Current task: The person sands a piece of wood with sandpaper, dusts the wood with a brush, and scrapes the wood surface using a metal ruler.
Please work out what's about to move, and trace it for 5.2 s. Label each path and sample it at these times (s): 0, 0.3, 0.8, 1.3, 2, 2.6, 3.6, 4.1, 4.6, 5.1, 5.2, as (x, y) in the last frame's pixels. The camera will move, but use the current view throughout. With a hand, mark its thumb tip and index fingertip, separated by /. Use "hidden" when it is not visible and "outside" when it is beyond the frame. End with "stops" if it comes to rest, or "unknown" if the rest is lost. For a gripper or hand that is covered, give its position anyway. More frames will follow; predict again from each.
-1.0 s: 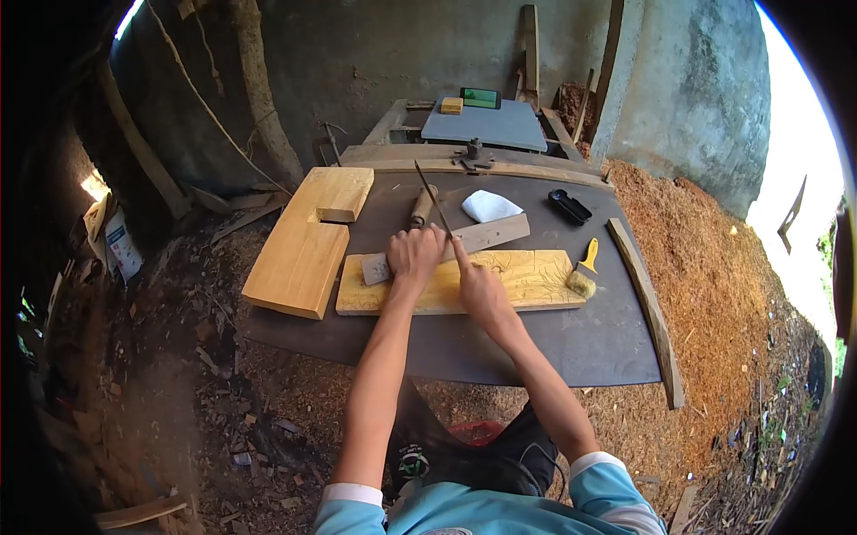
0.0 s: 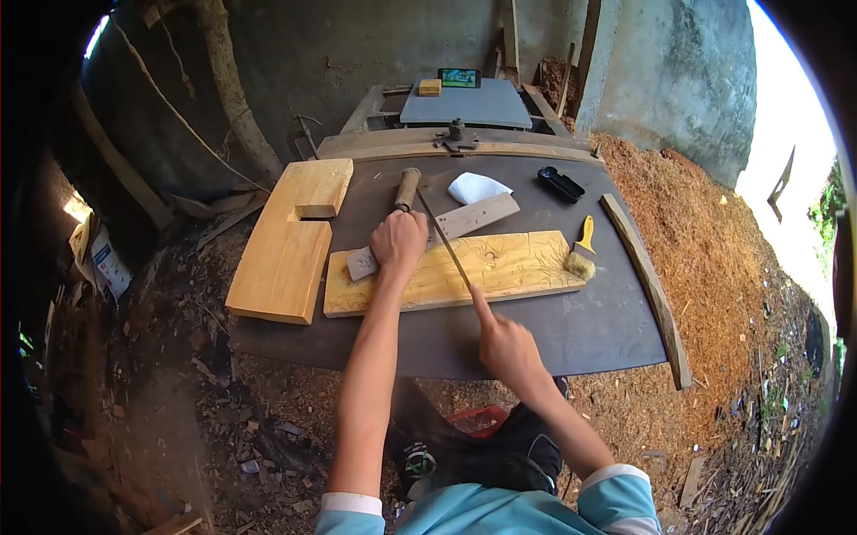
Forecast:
long thin metal file: (446, 241) (434, 218) (425, 203) (423, 194) (450, 236) (442, 230) (417, 187) (409, 186) (418, 202) (446, 241) (441, 229)
right hand: (490, 330)/(480, 285) (479, 301)/(471, 251) (469, 276)/(454, 231) (456, 261)/(445, 221) (496, 331)/(487, 278) (489, 318)/(478, 272) (457, 265)/(447, 226) (452, 250)/(439, 212) (464, 279)/(452, 242) (488, 310)/(474, 270) (492, 314)/(477, 273)

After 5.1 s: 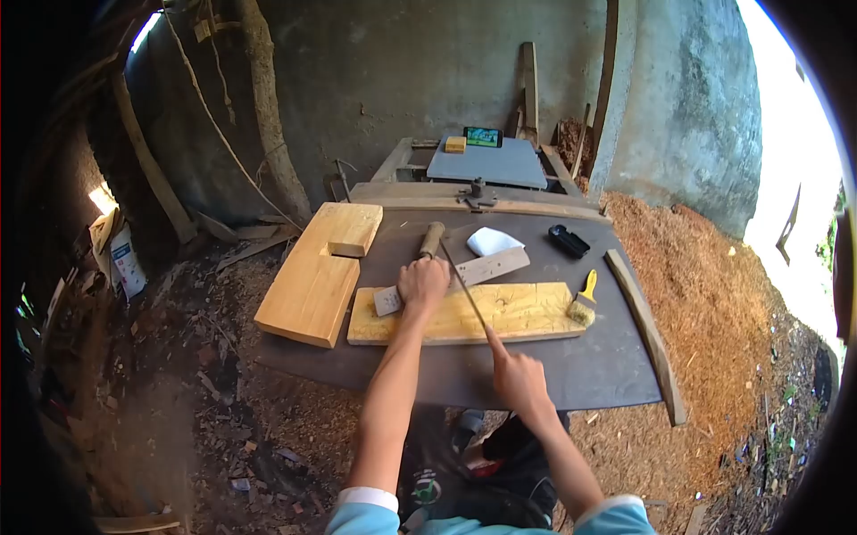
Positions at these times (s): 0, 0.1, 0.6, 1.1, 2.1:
long thin metal file: (463, 285) (459, 273) (446, 243) (441, 239) (434, 231)
right hand: (495, 347)/(486, 311) (499, 351)/(488, 314) (475, 314)/(470, 279) (465, 295)/(461, 259) (463, 292)/(460, 261)

